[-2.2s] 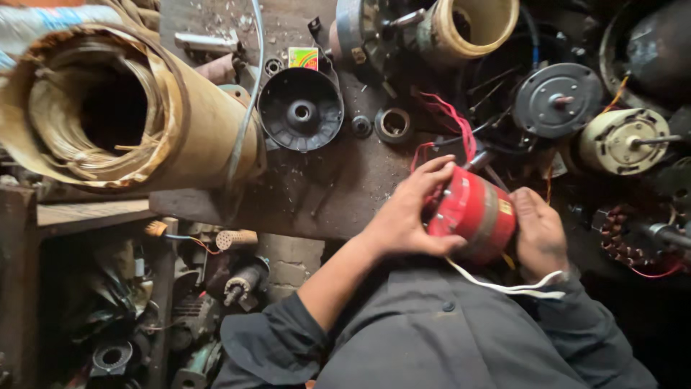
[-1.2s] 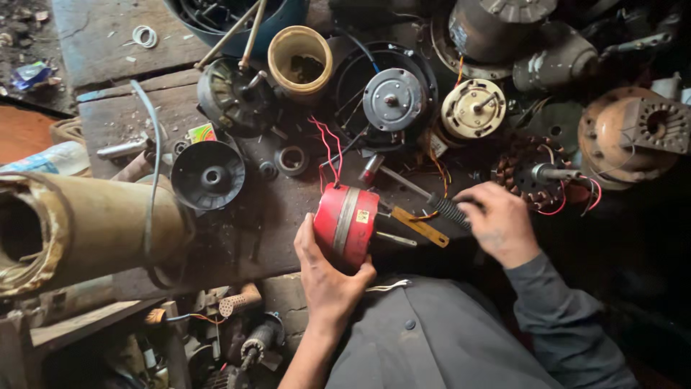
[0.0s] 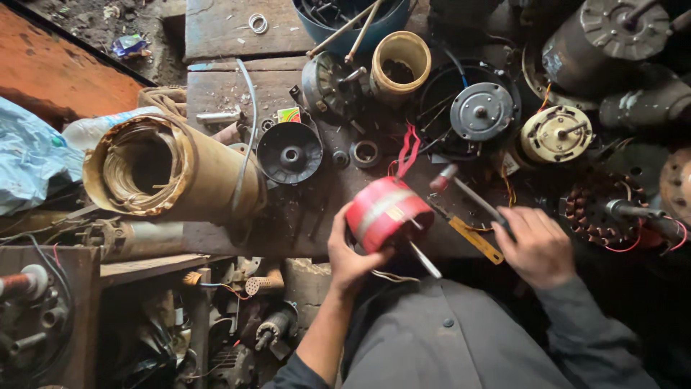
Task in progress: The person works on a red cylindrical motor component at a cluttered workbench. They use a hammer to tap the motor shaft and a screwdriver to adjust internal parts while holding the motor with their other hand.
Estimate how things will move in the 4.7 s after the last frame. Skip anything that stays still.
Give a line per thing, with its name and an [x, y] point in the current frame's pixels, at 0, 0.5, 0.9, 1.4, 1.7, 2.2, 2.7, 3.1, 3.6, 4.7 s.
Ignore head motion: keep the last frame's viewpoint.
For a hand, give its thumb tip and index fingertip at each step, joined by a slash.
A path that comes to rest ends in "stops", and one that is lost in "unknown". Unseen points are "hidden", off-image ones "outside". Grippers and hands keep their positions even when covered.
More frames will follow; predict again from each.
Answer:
red cylindrical motor: [388, 216] [380, 217] [383, 226] [370, 220] [367, 218] [366, 215] [371, 208] [355, 198] [361, 218] [360, 219]
hammer with black ribbed grip: [500, 218] [481, 295] [482, 274] [504, 225] [497, 210] stops
long thin metal bolt: [416, 225] [388, 219] [392, 227] [407, 218] [405, 210] [423, 211] [477, 246] [465, 221] [418, 201] [401, 210]
left hand: [393, 249]/[359, 201] [372, 251]/[348, 199] [375, 259]/[351, 203] [386, 250]/[342, 211] [386, 240]/[338, 206] [387, 236]/[335, 206] [339, 241]/[336, 182] [374, 203]/[320, 170] [379, 258]/[367, 195] [375, 265]/[368, 196]
right hand: [498, 226]/[504, 211] [474, 280]/[480, 276] [498, 286]/[497, 278] [501, 237]/[511, 226] [476, 215]/[488, 201] [446, 223]/[445, 222] [522, 265]/[517, 269] [521, 229]/[514, 241] [454, 192]/[441, 195] [425, 212]/[411, 203]

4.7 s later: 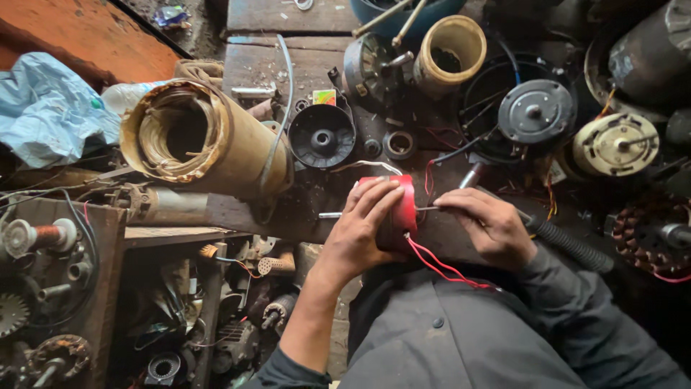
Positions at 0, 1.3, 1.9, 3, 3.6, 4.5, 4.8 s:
red cylindrical motor: [388, 213] [384, 199] [381, 198] [377, 198] [406, 193] [412, 185] [432, 175]
long thin metal bolt: [432, 209] [422, 201] hidden [424, 193] hidden hidden hidden
left hand: [398, 262]/[400, 190] [394, 251]/[365, 161] [390, 238]/[371, 170] [373, 248]/[355, 165] [396, 250]/[372, 158] [400, 233]/[368, 152] [419, 229]/[385, 137]
right hand: [457, 213]/[443, 202] [435, 210]/[421, 198] [421, 196]/[407, 180] [433, 195]/[429, 186] [449, 168]/[442, 184] [457, 145]/[449, 162] [477, 138]/[464, 153]

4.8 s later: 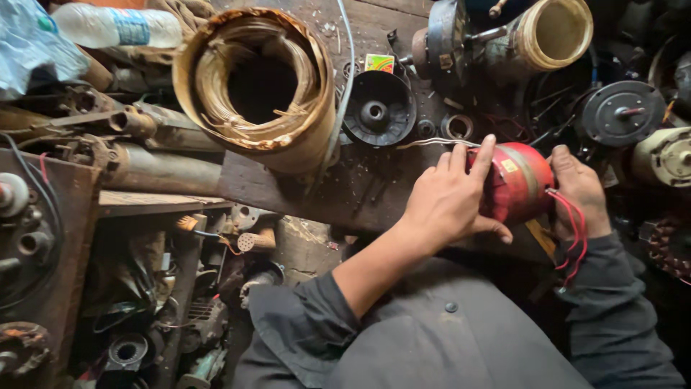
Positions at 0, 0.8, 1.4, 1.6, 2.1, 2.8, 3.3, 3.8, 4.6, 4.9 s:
red cylindrical motor: [515, 183] [528, 189] [522, 225] [527, 230] [541, 244] [531, 243] [539, 244] [537, 247] [536, 247] [541, 250]
left hand: [506, 244]/[487, 134] [525, 249]/[516, 135] [483, 234]/[582, 186] [492, 254]/[588, 203] [492, 261]/[584, 213] [484, 258]/[569, 211] [493, 260]/[577, 213] [489, 263]/[578, 210] [492, 266]/[578, 213] [495, 265]/[582, 218]
right hand: [561, 149]/[541, 162] [569, 160]/[535, 167] [554, 197]/[533, 190] [557, 201]/[547, 206] [571, 210]/[561, 213] [560, 213]/[553, 220] [571, 216]/[568, 211] [569, 219]/[564, 213] [589, 226]/[585, 215] [564, 210]/[552, 214]

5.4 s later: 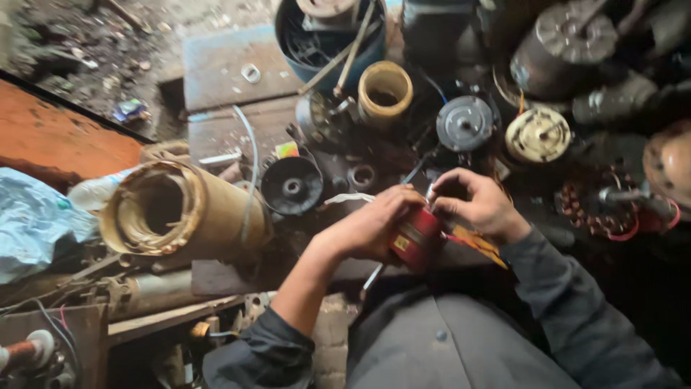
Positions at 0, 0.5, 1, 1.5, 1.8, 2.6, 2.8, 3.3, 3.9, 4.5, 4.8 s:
red cylindrical motor: [417, 238] [413, 235] [414, 232] [410, 222] [410, 224] [410, 229] [414, 222] [441, 218] [456, 222] stops
long thin metal bolt: hidden hidden hidden hidden [465, 199] [496, 270] [498, 260] [466, 245] [498, 250] [500, 240] [499, 241]
left hand: [399, 261]/[426, 202] [400, 262]/[422, 204] [403, 270]/[413, 189] [435, 257]/[405, 191] [436, 259]/[405, 192] [376, 243]/[422, 190] [383, 239]/[420, 178] [439, 236]/[430, 177] [460, 238]/[447, 180] stops
right hand: [441, 197]/[434, 191] [440, 199]/[432, 201] [442, 210]/[431, 201] [454, 219]/[439, 216] [491, 194]/[482, 191] [520, 284]/[519, 276] [509, 282]/[520, 277] [475, 277]/[486, 275] [502, 278]/[516, 277] [504, 263]/[517, 265] [499, 262]/[513, 263]

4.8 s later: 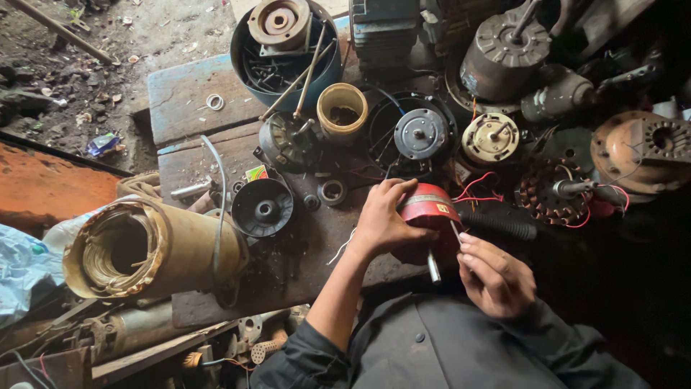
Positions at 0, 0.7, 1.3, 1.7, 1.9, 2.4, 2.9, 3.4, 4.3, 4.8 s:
red cylindrical motor: [425, 221] [425, 219] [425, 216] [427, 216] [426, 215] [427, 216] [425, 214] [424, 215] [367, 238] [365, 229]
left hand: [432, 236]/[413, 181] [430, 235]/[413, 180] [430, 233]/[413, 175] [431, 234]/[413, 176] [430, 234]/[413, 177] [431, 237]/[414, 179] [430, 236]/[414, 178] [423, 241]/[412, 182] [390, 269]/[393, 263] [391, 258]/[394, 258]
right hand: [459, 254]/[470, 254] [455, 239]/[459, 238] [453, 236]/[458, 229] [456, 236]/[470, 231] [447, 237]/[459, 234] [455, 235]/[473, 239] [449, 228]/[459, 214] [443, 235]/[455, 219] [425, 267]/[415, 262] [420, 260]/[421, 250]

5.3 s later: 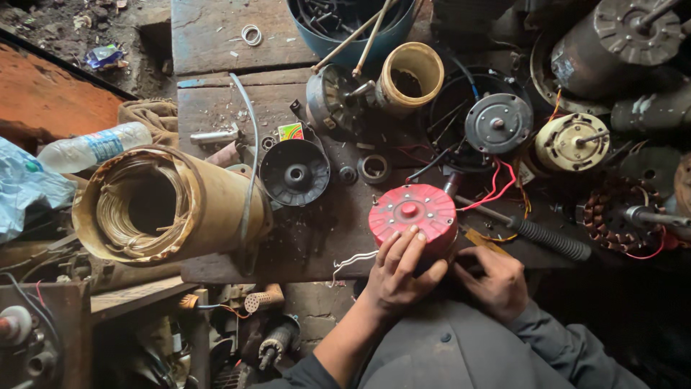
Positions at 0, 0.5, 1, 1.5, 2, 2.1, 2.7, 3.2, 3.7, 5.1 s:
red cylindrical motor: [413, 224] [415, 218] [412, 214] [411, 212] [411, 212] [413, 211] [411, 213] [407, 208] [403, 206] [403, 204]
left hand: [435, 262]/[445, 260] [434, 258]/[445, 251] [434, 251]/[442, 242] [431, 248]/[441, 236] [429, 247]/[443, 236] [429, 248]/[442, 237] [429, 246]/[442, 239] [421, 246]/[434, 236] [421, 253]/[421, 206] [427, 235]/[417, 187]
right hand: [454, 264]/[461, 254] [452, 260]/[465, 251] [452, 260]/[450, 248] [450, 253]/[466, 245] [453, 251]/[467, 210] [453, 253]/[461, 209] [458, 254]/[461, 215] [453, 251]/[450, 223] [441, 241]/[446, 178] [443, 243]/[439, 170]

